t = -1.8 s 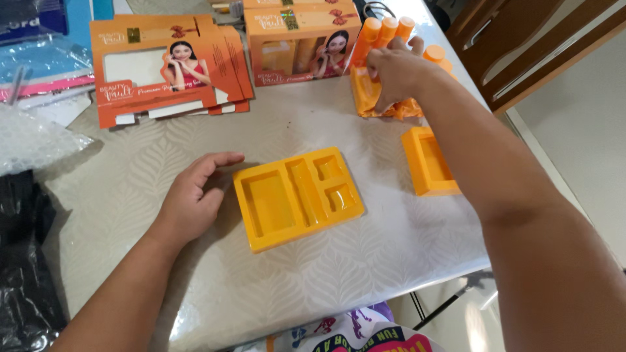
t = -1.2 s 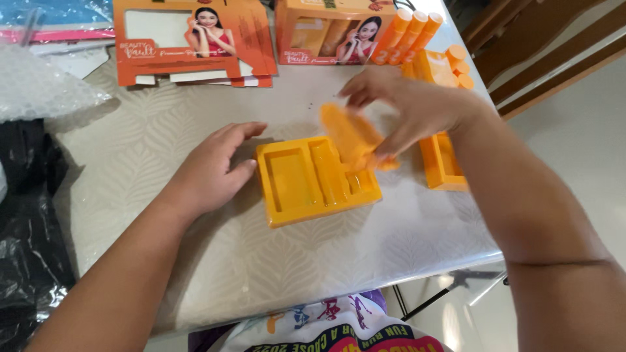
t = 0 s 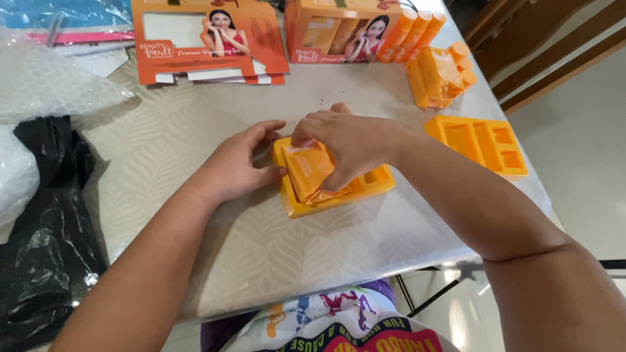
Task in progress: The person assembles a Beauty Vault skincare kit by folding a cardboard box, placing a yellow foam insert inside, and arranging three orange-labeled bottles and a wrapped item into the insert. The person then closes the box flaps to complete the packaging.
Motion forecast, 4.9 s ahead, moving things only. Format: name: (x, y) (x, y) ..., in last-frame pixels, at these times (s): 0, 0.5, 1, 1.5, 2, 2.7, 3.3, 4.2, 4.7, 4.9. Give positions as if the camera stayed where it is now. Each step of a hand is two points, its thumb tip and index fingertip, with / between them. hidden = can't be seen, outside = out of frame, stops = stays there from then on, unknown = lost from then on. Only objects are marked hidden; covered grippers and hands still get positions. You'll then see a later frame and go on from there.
yellow compartment insert tray: (333, 174) (332, 175) (332, 178) (330, 177) (327, 177) (326, 175) (326, 172) (344, 158) (351, 149) (352, 151)
orange wrapped soap bar: (313, 171) (309, 172) (311, 179) (309, 178) (307, 177) (307, 178) (307, 177) (323, 153) (334, 140) (334, 142)
left hand: (282, 173)/(282, 124) (283, 175)/(283, 124) (292, 217)/(297, 135) (300, 210)/(303, 135) (299, 205)/(310, 138) (297, 208)/(312, 136) (293, 205)/(303, 120) (301, 181)/(267, 156) (316, 173)/(286, 149) (317, 175)/(289, 148)
right hand: (329, 192)/(300, 146) (325, 196)/(297, 149) (353, 205)/(311, 149) (330, 206)/(304, 152) (323, 202)/(307, 151) (320, 203)/(302, 155) (320, 199)/(296, 166) (330, 182)/(319, 129) (338, 172)/(335, 116) (337, 174)/(334, 119)

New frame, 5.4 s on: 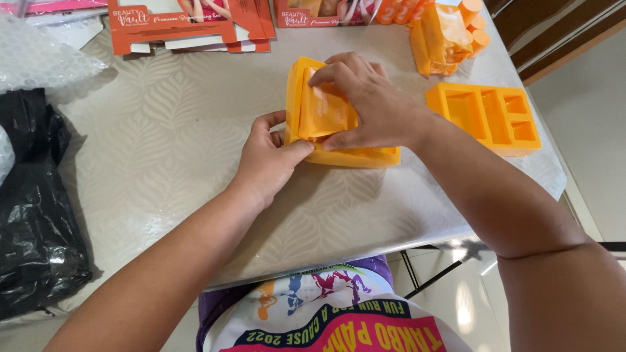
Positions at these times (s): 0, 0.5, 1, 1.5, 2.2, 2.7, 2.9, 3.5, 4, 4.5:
yellow compartment insert tray: (344, 115) (346, 125) (349, 129) (357, 141) (356, 139) (343, 152) (332, 153) stops
orange wrapped soap bar: (324, 107) (326, 112) (326, 113) (334, 123) (328, 129) (312, 154) (306, 156) stops
orange toner bottle labeled 2: (389, 11) (389, 11) (389, 11) (389, 11) (389, 11) (389, 11) (389, 11) (389, 11) outside outside
left hand: (310, 142)/(289, 115) (317, 127)/(289, 112) (316, 134)/(292, 118) (320, 144)/(301, 119) (334, 155)/(296, 124) (306, 142)/(273, 151) (290, 141)/(249, 155) (336, 167)/(324, 89) (335, 160)/(319, 79) (318, 120)/(310, 56)
right hand: (325, 149)/(314, 81) (339, 155)/(321, 85) (340, 155)/(326, 78) (344, 112)/(329, 91) (339, 118)/(323, 94) (319, 136)/(299, 112) (314, 137)/(298, 105) outside outside outside

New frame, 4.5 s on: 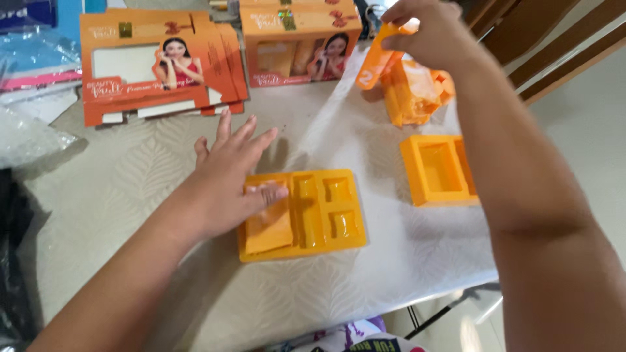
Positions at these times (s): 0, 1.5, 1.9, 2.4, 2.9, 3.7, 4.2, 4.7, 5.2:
orange toner bottle labeled 2: (378, 57) (314, 185) (317, 191) (339, 214) (336, 197) (308, 215) stops
left hand: (284, 193)/(275, 128) (305, 235)/(336, 219) (312, 243)/(340, 218) (329, 290)/(358, 234) (296, 268)/(297, 179) (264, 272)/(255, 176) (262, 273)/(251, 174) stops
right hand: (386, 44)/(386, 21) (337, 163)/(313, 104) (322, 283)/(376, 143) (329, 284)/(440, 141) (340, 245)/(372, 129) (319, 257)/(316, 162) (317, 258)/(296, 176) stops

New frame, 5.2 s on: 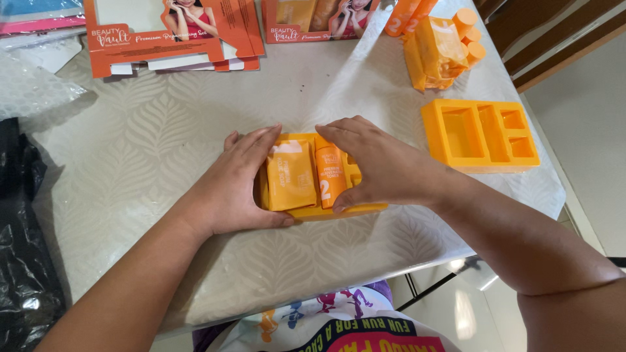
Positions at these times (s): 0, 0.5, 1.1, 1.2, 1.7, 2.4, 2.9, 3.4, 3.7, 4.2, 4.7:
small orange jar labeled 3: (464, 20) (464, 20) (464, 20) (464, 20) (464, 20) (471, 25) (469, 30) (421, 35) (358, 107) (322, 118) (310, 122)
left hand: (288, 226)/(276, 126) (288, 227)/(277, 126) (287, 227)/(278, 128) (288, 227)/(279, 129) (291, 204)/(278, 115) (326, 171)/(318, 95) (339, 154)/(333, 85) (350, 142)/(347, 73) (345, 150)/(335, 77) (314, 156)/(286, 56) (305, 149)/(307, 98)
right hand: (340, 211)/(322, 127) (339, 211)/(319, 130) (340, 214)/(319, 131) (342, 217)/(321, 133) (443, 101)/(459, 46) (471, 36)/(476, 3) (466, 33)/(473, 4) (443, 22)/(428, 11) (381, 88)/(351, 70) (342, 96)/(321, 86) (329, 154)/(325, 82)

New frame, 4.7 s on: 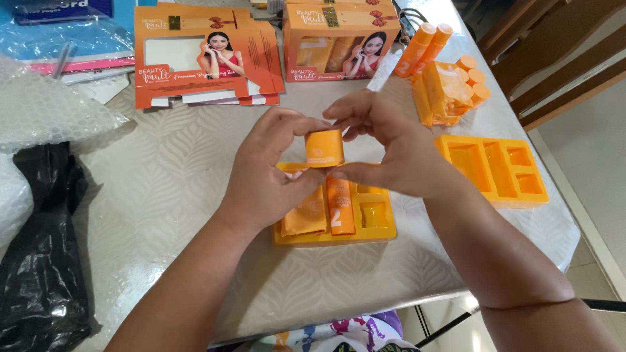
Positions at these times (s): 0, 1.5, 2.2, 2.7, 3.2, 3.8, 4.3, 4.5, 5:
small orange jar labeled 3: (324, 148) (354, 155) (359, 178) (309, 150) (315, 153) (320, 155) (323, 138) (330, 137) (369, 150)
left hand: (319, 171)/(321, 128) (345, 177)/(343, 132) (358, 202)/(361, 148) (326, 153)/(290, 135) (335, 152)/(294, 137) (334, 157)/(305, 146) (341, 160)/(314, 127) (324, 139)/(331, 122) (326, 144)/(352, 144)
right hand: (339, 176)/(336, 115) (384, 163)/(357, 140) (364, 160)/(346, 163) (354, 200)/(359, 152) (339, 210)/(336, 156) (340, 210)/(340, 159) (359, 187)/(369, 139) (353, 182)/(375, 126) (381, 158)/(369, 123)

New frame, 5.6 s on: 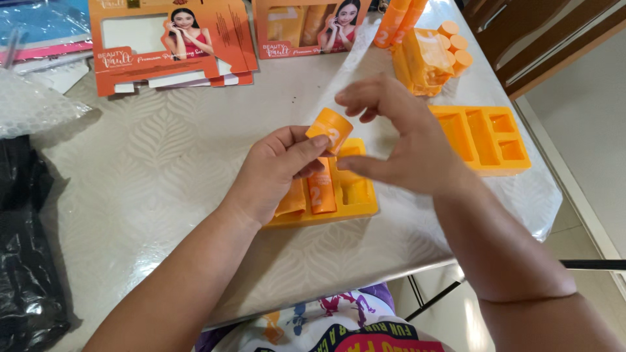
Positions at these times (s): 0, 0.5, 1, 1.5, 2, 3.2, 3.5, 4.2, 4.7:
small orange jar labeled 3: (329, 132) (351, 165) (349, 183) (341, 167) (318, 150) (348, 149) (342, 153) stops
left hand: (318, 142)/(323, 142) (318, 163)/(305, 126) (299, 226)/(285, 144) (328, 194)/(330, 147) (319, 174)/(328, 144) (315, 212)/(312, 137) (298, 226)/(294, 142) (302, 225)/(289, 147) (303, 223)/(291, 146)
right hand: (342, 162)/(342, 101) (363, 182)/(359, 148) (361, 197)/(351, 169) (344, 186)/(340, 132) (321, 190)/(363, 106) (356, 162)/(348, 131) (354, 163)/(343, 137) (350, 165)/(338, 145) (349, 168)/(339, 148)

